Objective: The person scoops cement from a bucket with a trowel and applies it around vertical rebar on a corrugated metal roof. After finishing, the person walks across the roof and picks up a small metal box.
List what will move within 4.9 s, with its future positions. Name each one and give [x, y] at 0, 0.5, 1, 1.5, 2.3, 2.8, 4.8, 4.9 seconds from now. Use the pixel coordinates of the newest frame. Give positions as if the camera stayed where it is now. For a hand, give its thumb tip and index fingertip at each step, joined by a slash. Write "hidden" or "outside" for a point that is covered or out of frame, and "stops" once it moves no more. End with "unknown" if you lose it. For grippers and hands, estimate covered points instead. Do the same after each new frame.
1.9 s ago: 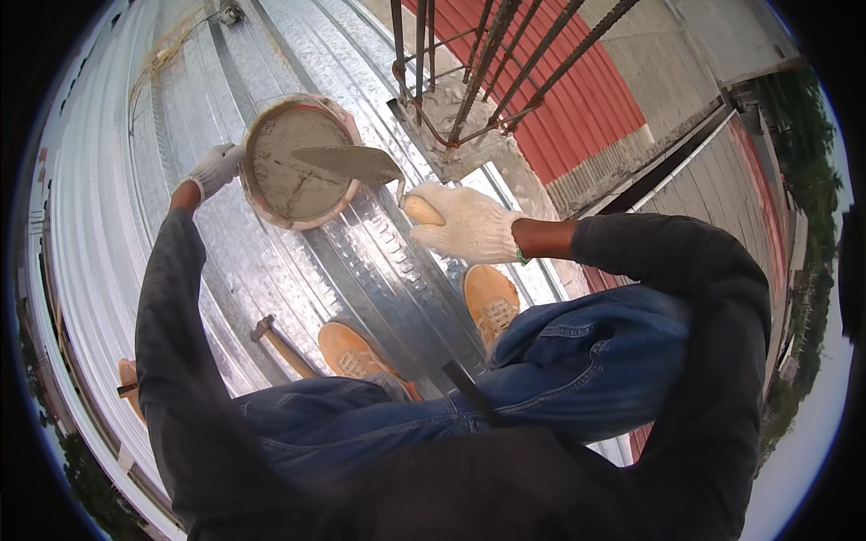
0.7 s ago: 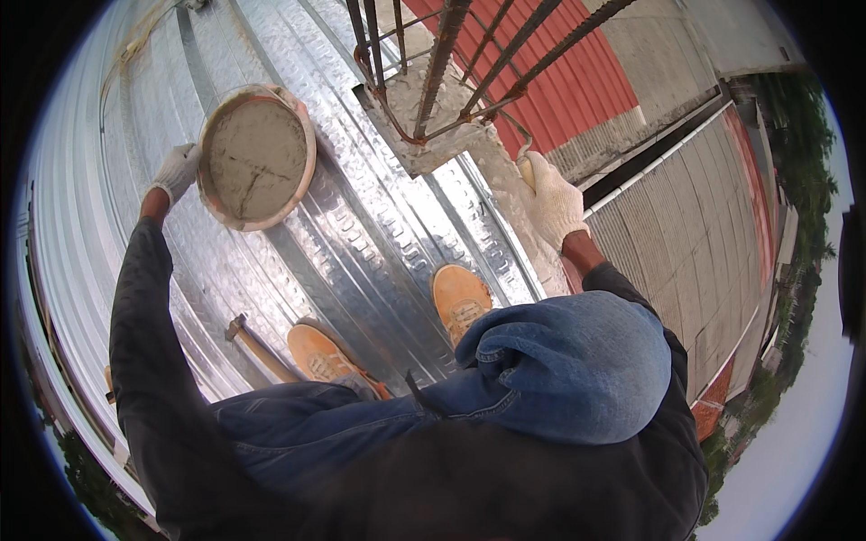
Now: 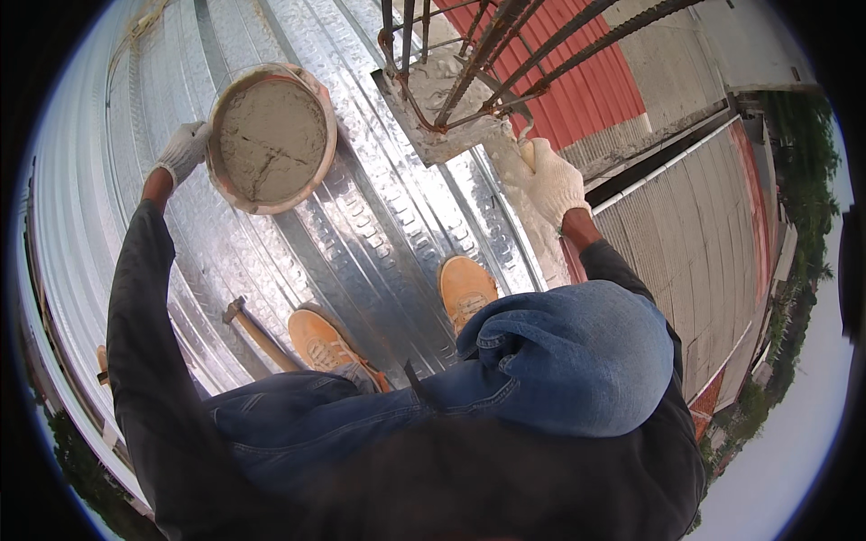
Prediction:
orange bucket of wet cement: [271, 139] [268, 141] [274, 143] [290, 149] [294, 160] [280, 156] stops
wooden-handled trowel: [511, 130] [506, 140] [489, 208] [385, 129] [306, 187] [407, 213] [485, 175] [505, 180]
left hand: [212, 122]/[209, 143] [209, 126]/[206, 148] [209, 118]/[220, 139] [220, 151]/[239, 164] [224, 177]/[240, 183] [215, 164]/[222, 167] [210, 132]/[210, 146] [214, 133]/[213, 146]
right hand: [514, 170]/[531, 163] [500, 181]/[515, 175] [498, 264]/[507, 251] [436, 192]/[442, 174] [336, 215]/[354, 230] [453, 254]/[465, 265] [511, 197]/[519, 197] [532, 203]/[539, 203]

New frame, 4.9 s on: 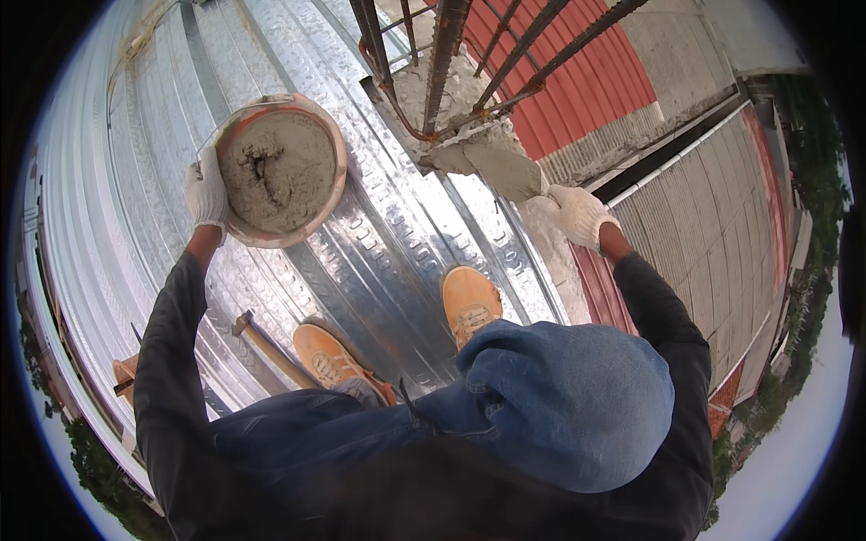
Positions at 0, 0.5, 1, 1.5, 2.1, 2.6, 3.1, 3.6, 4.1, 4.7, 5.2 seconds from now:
orange bucket of wet cement: [277, 170] [271, 171] [276, 165] [278, 164] [305, 167] [299, 187] [314, 198] [301, 195] [293, 190] [294, 188] [304, 200]
wooden-handled trowel: [511, 176] [494, 147] [532, 194] [484, 188] [395, 145] [330, 180] [354, 224] [327, 221] [418, 149] [419, 155] [353, 143]
left hand: [209, 147]/[210, 159] [206, 147]/[207, 160] [210, 145]/[209, 160] [211, 144]/[210, 158] [219, 150]/[241, 165] [238, 198]/[261, 221] [268, 219]/[287, 230] [237, 228]/[261, 229] [223, 223]/[247, 228] [219, 219]/[240, 218] [237, 186]/[253, 200]
right hand: [540, 200]/[548, 200] [509, 160]/[515, 170] [539, 234]/[551, 233] [509, 223]/[512, 236] [452, 205]/[460, 186] [381, 228]/[408, 217] [383, 246]/[410, 243] [366, 249]/[396, 261] [434, 232]/[444, 209] [409, 220]/[420, 199] [405, 192]/[425, 178]

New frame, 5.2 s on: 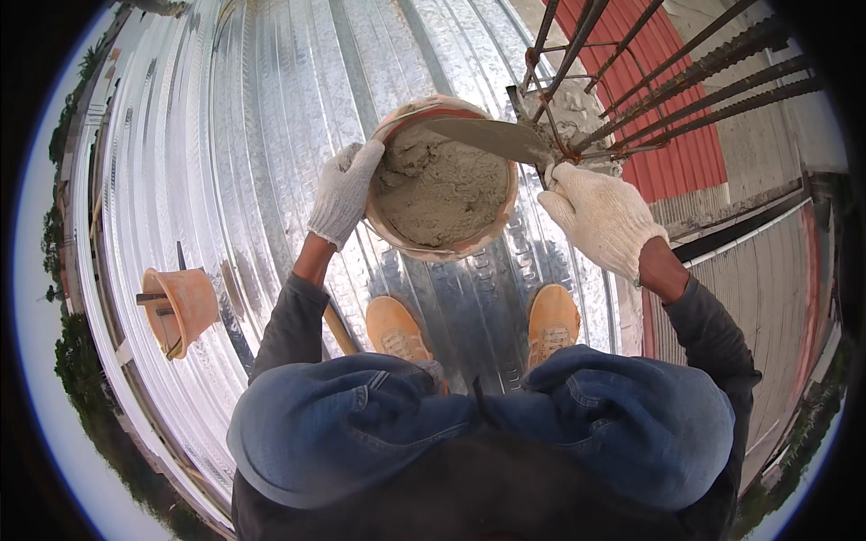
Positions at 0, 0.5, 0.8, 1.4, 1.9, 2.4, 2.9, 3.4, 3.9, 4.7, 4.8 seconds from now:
orange bucket of wet cement: [440, 180] [451, 186] [411, 216] [352, 240] [350, 240] [345, 239] [345, 235] [401, 228] [430, 232] [424, 227] [423, 230]
wooden-handled trowel: [514, 145] [460, 228] [444, 231] [538, 142] [535, 148] [532, 134] [532, 134] [482, 170] [469, 217] [469, 227] [470, 228]
left hand: [381, 141]/[384, 162] [395, 163]/[403, 181] [344, 194]/[352, 207] [269, 239]/[285, 230] [268, 235]/[288, 224] [269, 233]/[286, 223] [270, 231]/[285, 221] [333, 201]/[334, 214] [372, 203]/[369, 221] [357, 200]/[359, 211] [357, 202]/[359, 213]
right hand: [552, 203]/[565, 198] [485, 257]/[500, 280] [488, 266]/[500, 291] [528, 205]/[539, 189] [517, 206]/[527, 189] [515, 184]/[527, 170] [506, 177]/[520, 170] [529, 229]/[540, 218] [524, 258]/[543, 249] [507, 276]/[528, 269] [511, 276]/[532, 268]

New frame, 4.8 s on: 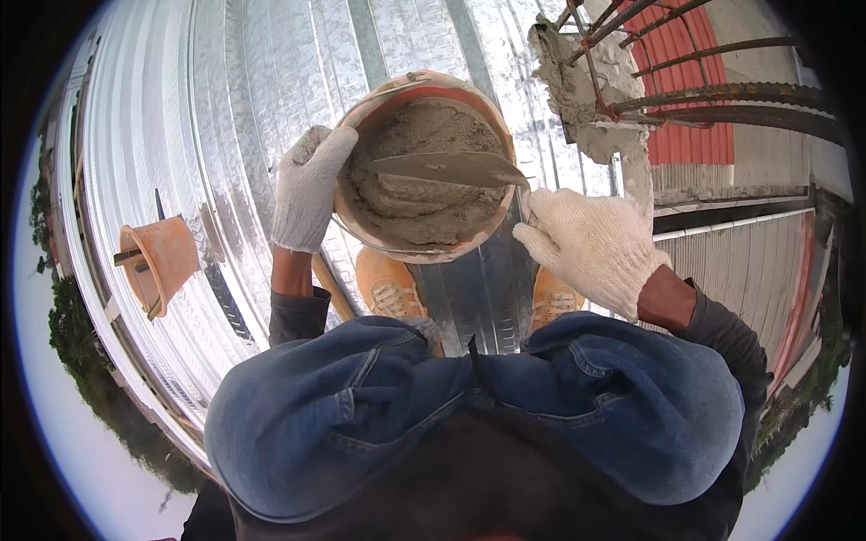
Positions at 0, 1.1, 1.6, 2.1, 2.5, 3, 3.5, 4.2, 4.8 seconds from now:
orange bucket of wet cement: [425, 168] [415, 166] [420, 164] [404, 164] [400, 163] [404, 161] [407, 163] [404, 168] [389, 169]
wooden-handled trowel: [482, 172] [492, 174] [564, 74] [556, 105] [559, 148] [574, 194] [557, 91] [544, 56] [552, 141]
left hand: [347, 133]/[349, 146] [340, 130]/[342, 144] [331, 128]/[334, 142] [309, 138]/[311, 149] [307, 140]/[311, 150] [314, 135]/[312, 147] [319, 137]/[315, 150] [316, 147]/[314, 157] [300, 155]/[300, 158]
right hand: [525, 234]/[549, 226] [535, 221]/[545, 250] [531, 138]/[545, 123] [545, 134]/[527, 140] [555, 189]/[532, 187] [568, 244]/[547, 243] [542, 145]/[552, 137] [528, 97]/[516, 97] [537, 179]/[519, 173]

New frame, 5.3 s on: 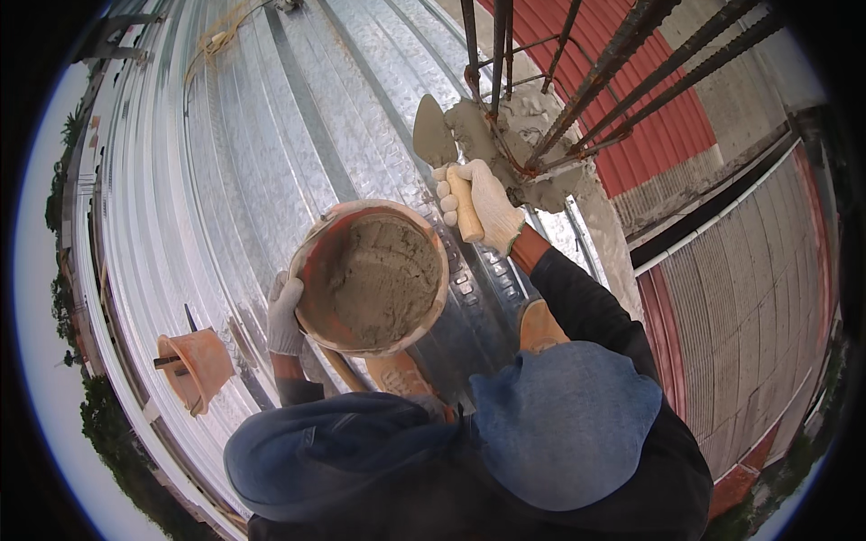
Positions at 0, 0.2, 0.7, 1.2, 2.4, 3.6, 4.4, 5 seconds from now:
orange bucket of wet cement: [371, 277] [366, 281] [367, 277] [375, 276] [406, 269] [387, 271] stops
wooden-handled trowel: [437, 145] [461, 163] [477, 199] [486, 218] [440, 310] [457, 206] [534, 228] [590, 236]
left hand: [296, 278]/[302, 274] [289, 285]/[296, 274] [292, 282]/[298, 272] [302, 276]/[307, 270] [351, 259]/[349, 268] [312, 270]/[316, 265] stops
right hand: [460, 170]/[439, 177] [481, 201]/[457, 204] [500, 240]/[481, 247] [508, 259]/[494, 273] [483, 319]/[507, 317] [491, 225]/[473, 246] [557, 268]/[570, 272] [611, 265]/[626, 272]

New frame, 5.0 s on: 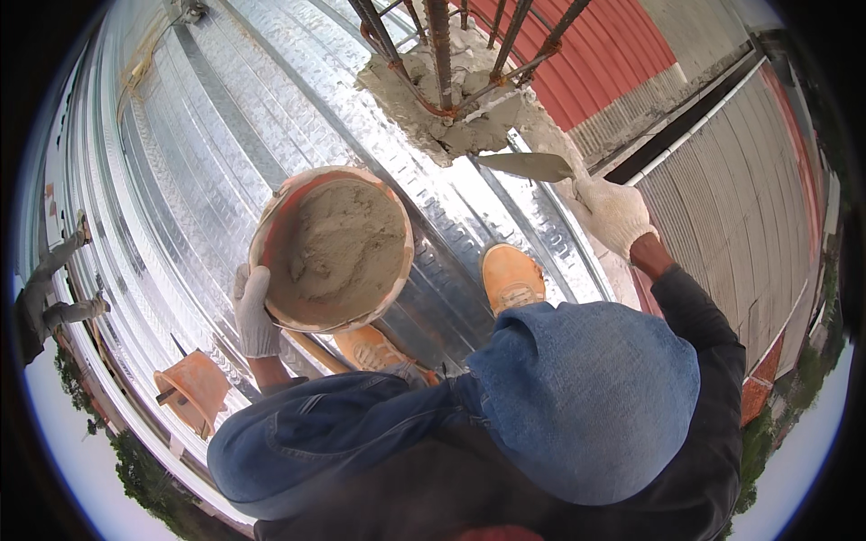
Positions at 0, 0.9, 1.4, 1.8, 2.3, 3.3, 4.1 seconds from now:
wooden-handled trowel: [543, 168] [524, 172] [451, 166] [438, 172] [414, 169] [466, 175] [524, 147]
right hand: [572, 195]/[590, 201] [552, 220]/[563, 217] [476, 196]/[485, 220] [458, 192]/[464, 218] [437, 194]/[444, 220] [494, 195]/[501, 222] [554, 215]/[558, 197]

